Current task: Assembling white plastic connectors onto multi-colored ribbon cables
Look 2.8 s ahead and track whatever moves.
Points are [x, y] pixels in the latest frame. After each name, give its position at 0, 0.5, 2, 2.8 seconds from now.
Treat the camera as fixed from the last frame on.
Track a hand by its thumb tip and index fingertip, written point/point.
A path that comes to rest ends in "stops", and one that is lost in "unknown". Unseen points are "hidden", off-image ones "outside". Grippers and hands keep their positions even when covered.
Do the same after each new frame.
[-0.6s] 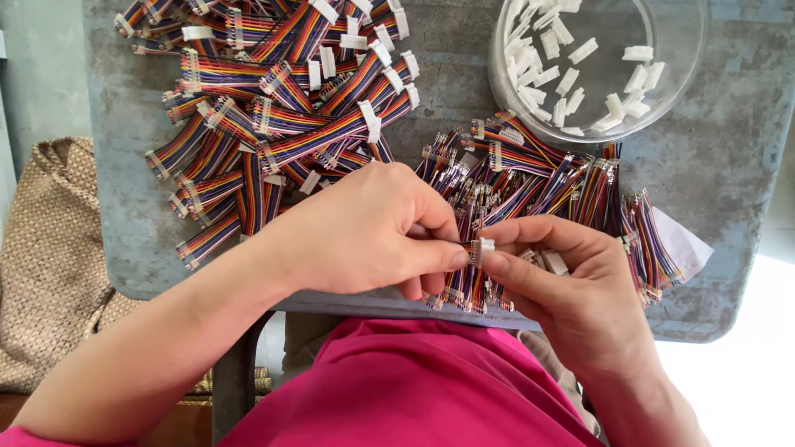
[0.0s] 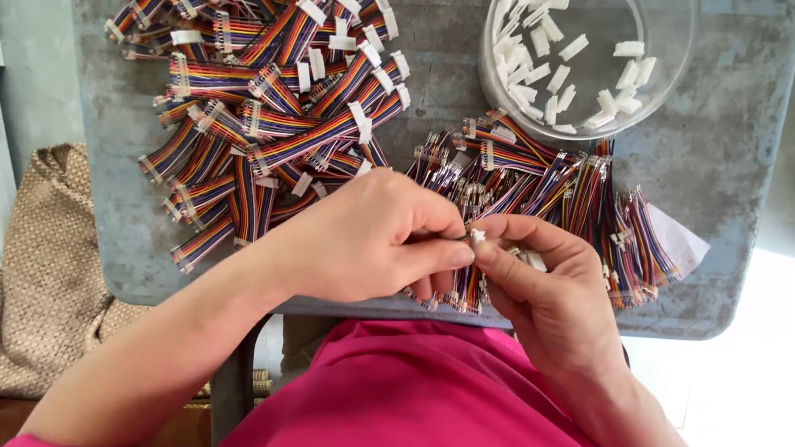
multi-colored ribbon cable: [435, 237] [443, 239] [452, 219] [304, 175]
white plastic connector: [478, 237] [471, 238] [470, 220] [365, 177]
left hand: [470, 257]/[449, 283] [452, 246]/[423, 275] [447, 224]/[435, 235] [435, 305]/[426, 298]
right hand: [478, 245]/[476, 234] [472, 246]/[470, 231] [473, 231]/[470, 212] [521, 239]/[493, 238]

